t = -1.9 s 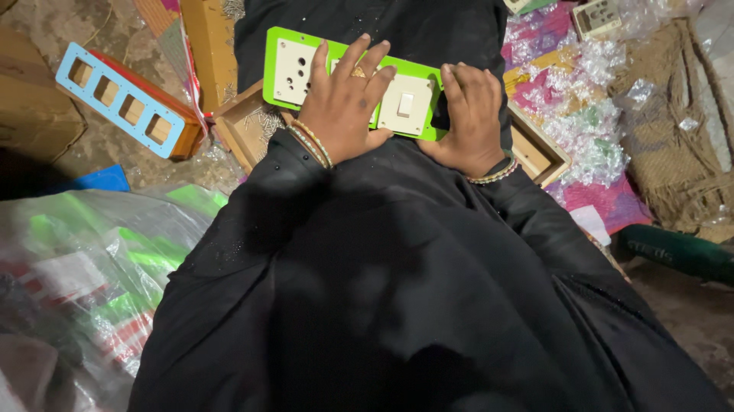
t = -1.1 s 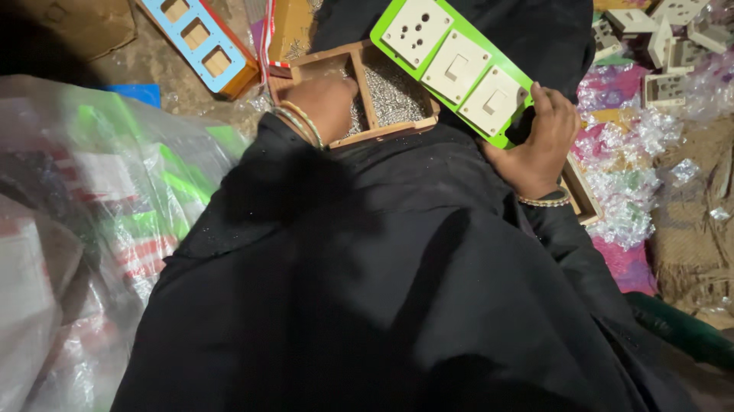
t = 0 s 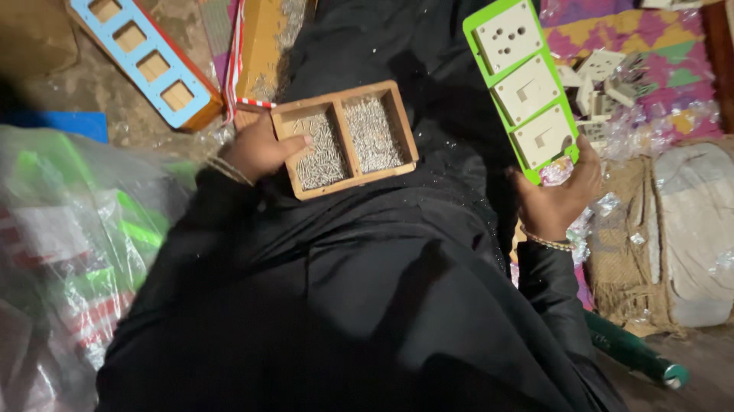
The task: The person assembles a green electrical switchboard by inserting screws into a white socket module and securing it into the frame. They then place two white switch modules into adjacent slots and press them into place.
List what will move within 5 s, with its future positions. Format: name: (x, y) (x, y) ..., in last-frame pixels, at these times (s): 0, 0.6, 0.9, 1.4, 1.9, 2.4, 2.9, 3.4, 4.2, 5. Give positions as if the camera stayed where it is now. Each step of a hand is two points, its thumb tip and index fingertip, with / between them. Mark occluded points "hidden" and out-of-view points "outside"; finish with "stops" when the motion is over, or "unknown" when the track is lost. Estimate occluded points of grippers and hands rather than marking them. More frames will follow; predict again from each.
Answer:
green switchboard with white modules: (522, 89) (604, 77) (617, 102) (712, 131) outside outside outside outside outside (453, 17)
wooden two-compartment screw tray: (344, 140) (363, 130) (383, 102) (433, 49) (393, 30) (397, 17) (433, 28) (441, 34) stops
red-and-white striped cardboard box of screws: (268, 51) (268, 51) (268, 51) (268, 51) (268, 51) (268, 51) (268, 51) (281, 12) (282, 35) (304, 2)
left hand: (310, 140)/(301, 118) (322, 133)/(312, 118) (322, 108)/(318, 90) (333, 46)/(330, 33) (317, 39)/(305, 25) (356, 39)/(335, 20) (399, 44)/(385, 20) (338, 21)/(319, 5) (302, 76)/(295, 73) (344, 66)/(340, 64)
right hand: (517, 171)/(582, 142) (581, 179)/(675, 146) (597, 193)/(688, 165) (668, 217)/outside (688, 161)/outside (552, 49)/outside (506, 26)/outside (521, 5)/outside (501, 65)/(531, 18) (481, 74)/(506, 30)

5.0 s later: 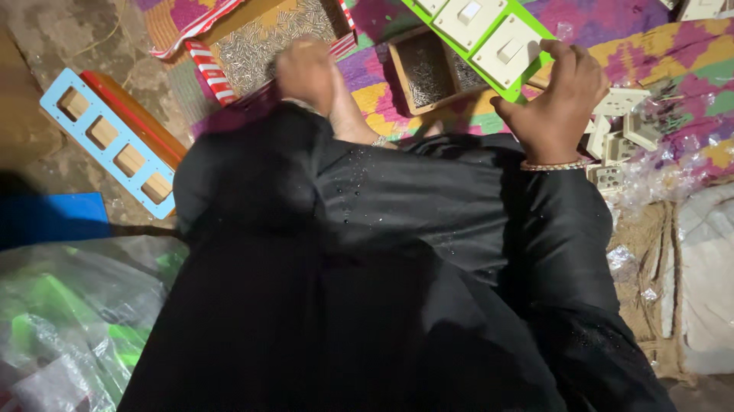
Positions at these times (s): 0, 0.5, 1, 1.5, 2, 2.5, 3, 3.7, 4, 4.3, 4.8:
green switchboard with white modules: (477, 19) (462, 27) (479, 31) (494, 68) (509, 81) (457, 112) (436, 124) (445, 117) (446, 120) (458, 112) (481, 103)
wooden two-compartment screw tray: (445, 66) (438, 68) (423, 74) (428, 92) (428, 92) (428, 92) (428, 92) (428, 92) (428, 92) (428, 92) (420, 116)
red-and-white striped cardboard box of screws: (270, 44) (290, 91) stops
left hand: (329, 61)/(324, 56) (407, 111)/(407, 107) (399, 126)/(395, 116) (444, 128)/(431, 120) (430, 144)/(422, 128) (381, 180)/(377, 160) (390, 166)/(402, 86) (398, 135)/(411, 81) (397, 133)/(412, 85) (404, 134)/(402, 85) (415, 151)/(419, 140)
right hand: (506, 99)/(546, 52) (498, 97)/(532, 50) (506, 98)/(547, 53) (519, 134)/(571, 97) (526, 144)/(583, 109) (504, 145)/(523, 102) (487, 145)/(492, 105) (450, 154)/(458, 87) (436, 148)/(438, 91) (449, 138)/(457, 84) (467, 132)/(483, 78)

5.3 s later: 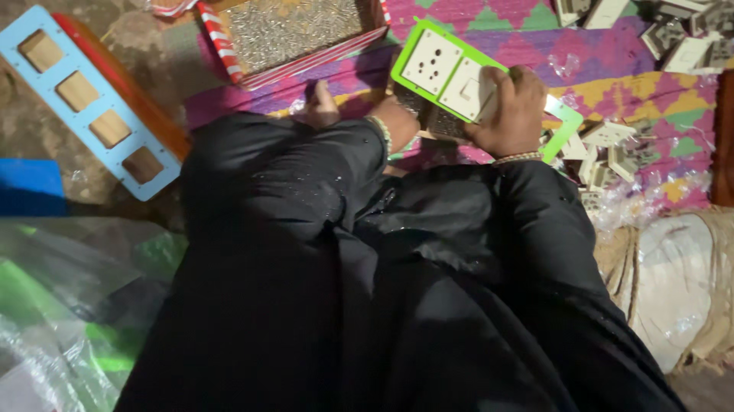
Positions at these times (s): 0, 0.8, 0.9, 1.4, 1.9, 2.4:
green switchboard with white modules: (486, 92) (475, 104) (475, 104) (465, 105) (456, 103) (464, 101)
red-and-white striped cardboard box of screws: (294, 25) (272, 26) (275, 28) (281, 28) (286, 29) (296, 15)
left hand: (408, 128)/(405, 128) (322, 50)/(321, 46) (322, 57)/(319, 53) (292, 44)/(281, 26) (293, 38)/(282, 24) (303, 10)/(293, 4)
right hand: (469, 123)/(494, 71) (455, 132)/(475, 83) (454, 131)/(475, 83) (447, 135)/(459, 83) (443, 132)/(462, 92) (447, 131)/(463, 84)

